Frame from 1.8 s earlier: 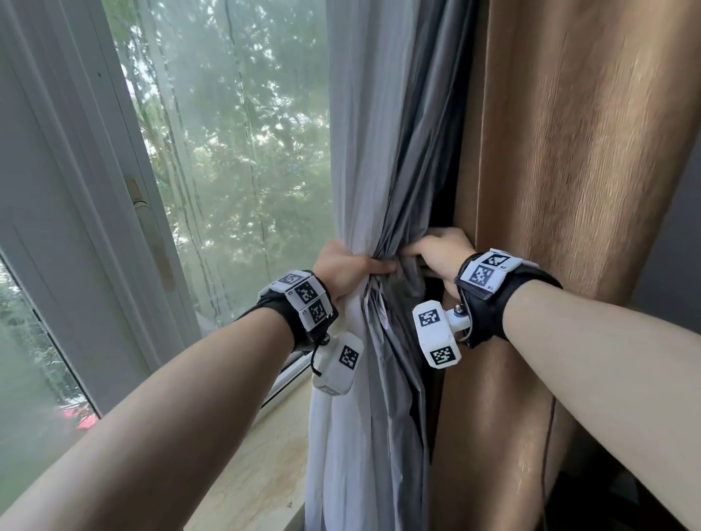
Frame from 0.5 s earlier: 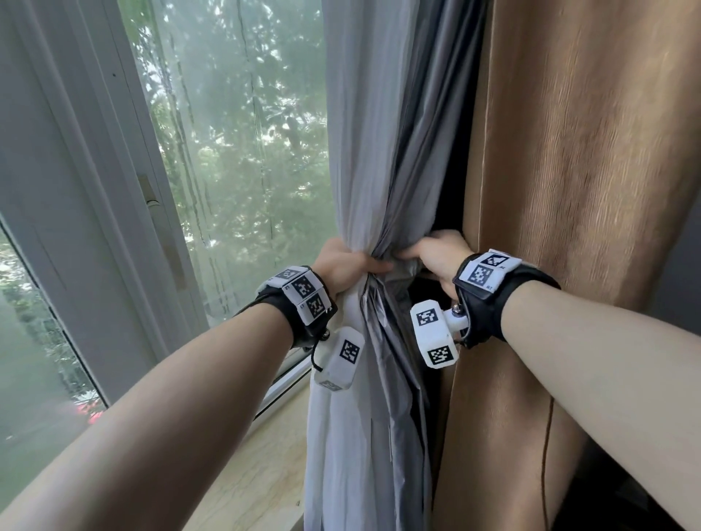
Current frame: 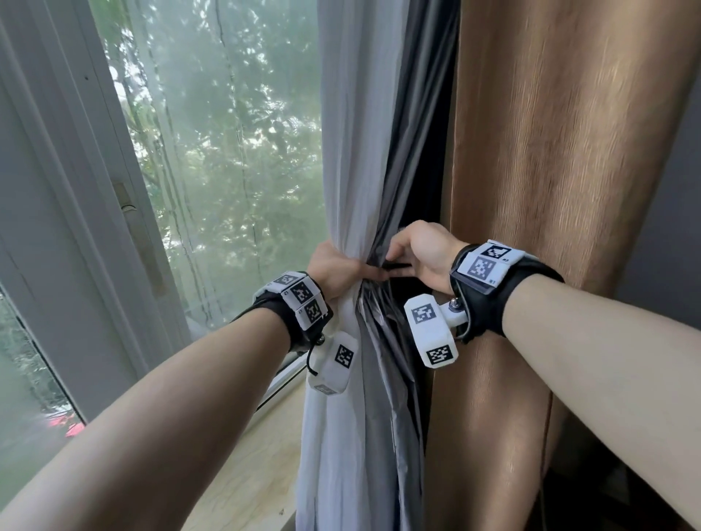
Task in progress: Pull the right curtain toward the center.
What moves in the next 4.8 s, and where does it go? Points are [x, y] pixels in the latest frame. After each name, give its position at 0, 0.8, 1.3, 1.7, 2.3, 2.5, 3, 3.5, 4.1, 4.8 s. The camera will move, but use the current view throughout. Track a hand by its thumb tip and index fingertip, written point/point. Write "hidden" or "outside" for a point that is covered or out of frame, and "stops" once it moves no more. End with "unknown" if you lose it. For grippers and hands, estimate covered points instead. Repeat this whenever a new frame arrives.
left hand: [386, 281]/[374, 255] [394, 282]/[385, 263] [394, 280]/[383, 252] [380, 288]/[375, 270] [392, 275]/[374, 260] [386, 241]/[373, 250] [382, 275]/[370, 260] [369, 278]/[371, 264] [387, 254]/[370, 246] [384, 269]/[378, 257]
right hand: [394, 262]/[391, 256] [389, 260]/[387, 254] [397, 258]/[379, 251] [390, 260]/[388, 254] [391, 269]/[392, 264] [393, 268]/[379, 260] [404, 258]/[397, 250] [382, 270]/[377, 252] [396, 279]/[362, 249] [384, 257]/[379, 245]

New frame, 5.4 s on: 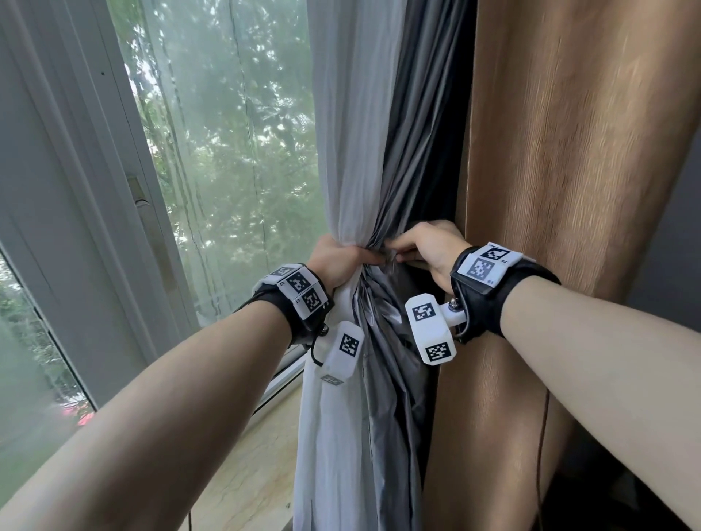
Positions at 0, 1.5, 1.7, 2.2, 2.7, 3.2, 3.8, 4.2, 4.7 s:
left hand: [385, 263]/[375, 248] [397, 247]/[372, 241] [401, 258]/[381, 244] [374, 273]/[369, 255] [389, 275]/[380, 252] [384, 274]/[374, 257] [394, 275]/[383, 255] [395, 266]/[379, 244] [385, 270]/[380, 251]
right hand: [387, 251]/[385, 244] [395, 259]/[392, 250] [395, 267]/[382, 251] [400, 243]/[400, 240] [386, 253]/[384, 235] [396, 247]/[386, 245] [391, 243]/[384, 233] [394, 249]/[383, 239] [399, 239]/[391, 238]

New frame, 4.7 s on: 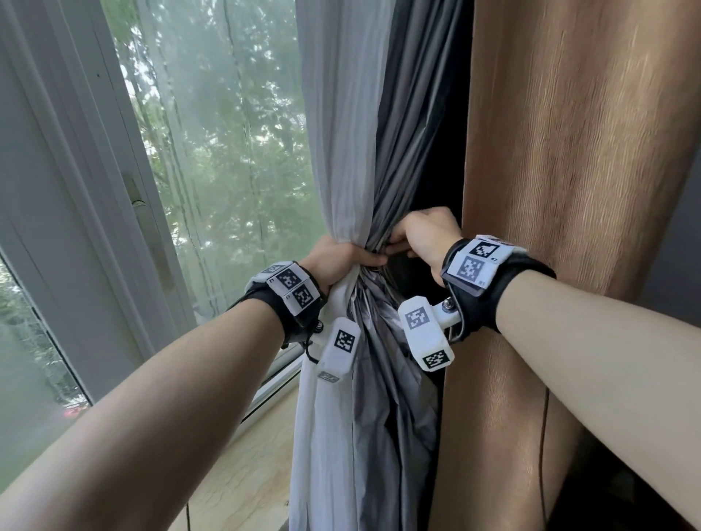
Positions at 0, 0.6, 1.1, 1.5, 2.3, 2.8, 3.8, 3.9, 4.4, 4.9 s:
white sheer curtain: [347, 232] [347, 233] [350, 233] [346, 229] [361, 227] stops
grey blackout curtain: [379, 254] [379, 255] [384, 258] [385, 254] [395, 253] [396, 252] [399, 256] [399, 255] [390, 259] [394, 262]
left hand: [381, 268]/[376, 250] [387, 265]/[380, 250] [379, 267]/[372, 249] [383, 269]/[380, 252] [397, 268]/[384, 249] [387, 274]/[387, 252] [391, 263]/[385, 244] [391, 263]/[387, 245] [405, 257]/[393, 240] [401, 258]/[392, 243]
right hand: [395, 237]/[387, 236] [380, 250]/[379, 247] [398, 250]/[390, 247] [391, 243]/[381, 243] [388, 243]/[396, 238] [390, 245]/[384, 235] [390, 241]/[389, 221] [393, 239]/[400, 220] [388, 241]/[375, 232] [385, 239]/[380, 220]

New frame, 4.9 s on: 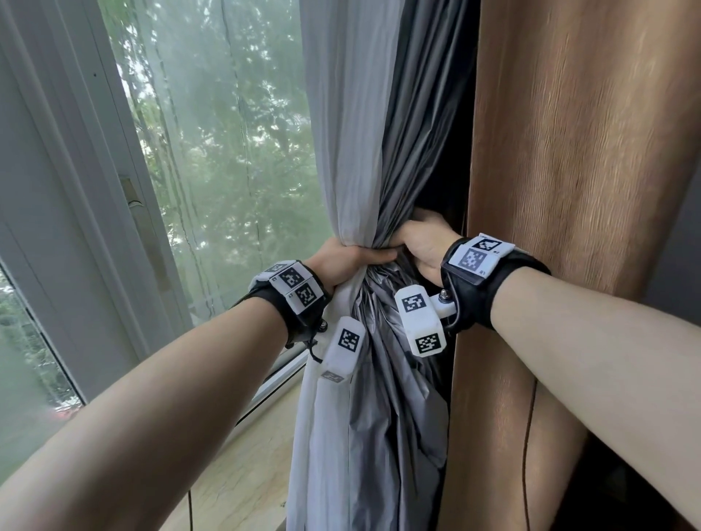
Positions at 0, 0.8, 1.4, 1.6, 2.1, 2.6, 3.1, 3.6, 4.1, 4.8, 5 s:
white sheer curtain: [354, 232] [349, 229] [356, 230] [360, 231] [374, 229] [391, 232] [395, 236] [402, 243] [406, 244] [412, 243] [397, 240]
grey blackout curtain: [391, 263] [389, 262] [398, 267] [400, 271] [400, 284] [411, 292] [424, 289] [433, 295] [432, 298] [432, 303] [418, 304]
brown curtain: [561, 228] [561, 228] [561, 228] [561, 228] [561, 228] [561, 228] [561, 228] [561, 228] [566, 261] [539, 254] [521, 263]
left hand: [397, 259]/[389, 244] [395, 260]/[387, 245] [393, 266]/[391, 250] [399, 270]/[394, 249] [421, 277]/[411, 250] [418, 286]/[424, 268] [420, 278]/[419, 271] [429, 275]/[419, 261] [443, 278]/[427, 262] [444, 288]/[433, 260] [422, 282]/[415, 262]
right hand: [382, 240]/[376, 221] [382, 244]/[380, 237] [372, 246]/[373, 247] [363, 248]/[377, 235] [357, 255]/[370, 231] [374, 254]/[375, 256] [395, 235]/[394, 252] [462, 243]/[479, 256] [470, 271]/[487, 258] [455, 259]/[443, 261] [477, 242]/[481, 253]

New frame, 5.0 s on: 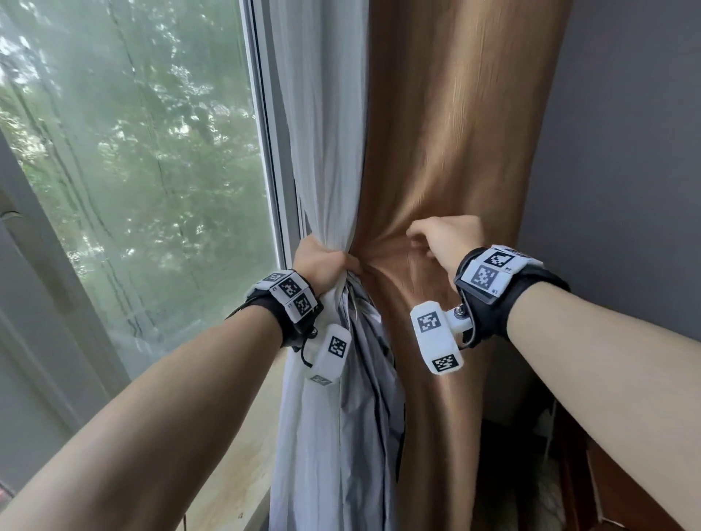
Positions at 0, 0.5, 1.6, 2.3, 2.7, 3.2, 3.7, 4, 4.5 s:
white sheer curtain: [331, 232] [324, 237] [344, 236] [323, 234] [313, 228] [331, 229] stops
grey blackout curtain: [357, 293] [353, 302] [367, 298] [348, 299] [338, 291] [350, 291] [358, 299] [356, 298] [352, 301]
brown curtain: [440, 246] [433, 255] [444, 239] [424, 238] [414, 229] [417, 229] [426, 236] stops
left hand: [360, 271]/[351, 253] [350, 273]/[344, 259] [387, 274]/[375, 242] [348, 267]/[341, 253] [338, 261]/[331, 247] [368, 265]/[358, 235] [371, 260]/[354, 240] [362, 262]/[350, 243] [369, 266]/[354, 239]
right hand: [406, 229]/[410, 238] [409, 246]/[450, 244] [382, 258]/[392, 261] [365, 263]/[396, 231] [376, 248]/[385, 235] [371, 237]/[366, 239] [371, 245]/[361, 239] [360, 249]/[362, 240] [367, 255]/[362, 250]

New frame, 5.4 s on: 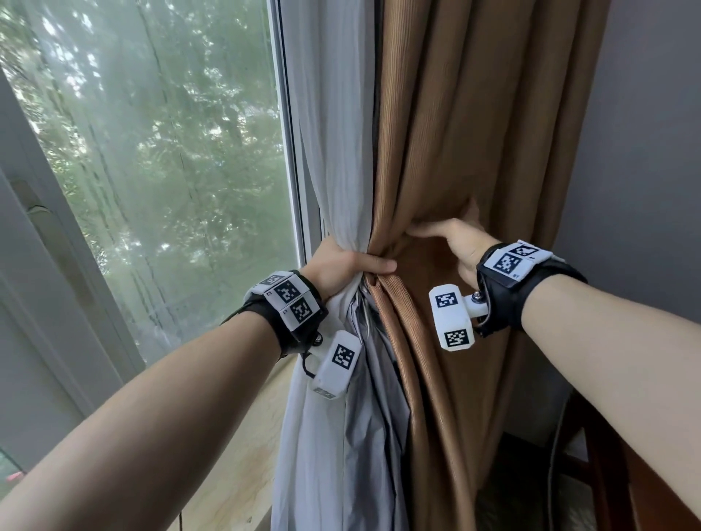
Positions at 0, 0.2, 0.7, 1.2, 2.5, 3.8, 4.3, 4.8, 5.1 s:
white sheer curtain: [348, 232] [348, 233] [354, 232] [354, 232] [362, 236] [338, 230] stops
grey blackout curtain: [366, 309] [366, 310] [380, 311] [381, 311] [389, 310] [361, 310] stops
brown curtain: [451, 246] [450, 247] [456, 244] [460, 245] [463, 245] [440, 244] [446, 251] [438, 252] [437, 248]
left hand: [395, 271]/[381, 242] [388, 272]/[373, 247] [398, 272]/[390, 246] [398, 273]/[398, 250] [404, 276]/[401, 250] [380, 268]/[365, 242] [387, 275]/[391, 256] [386, 271]/[371, 243] [384, 278]/[379, 247]
right hand: [395, 227]/[451, 203] [395, 227]/[416, 218] [393, 265]/[405, 238] [412, 254]/[397, 249] [404, 259]/[397, 248] [406, 251]/[411, 236] [399, 259]/[383, 249] [417, 236]/[427, 221] [397, 262]/[383, 247]

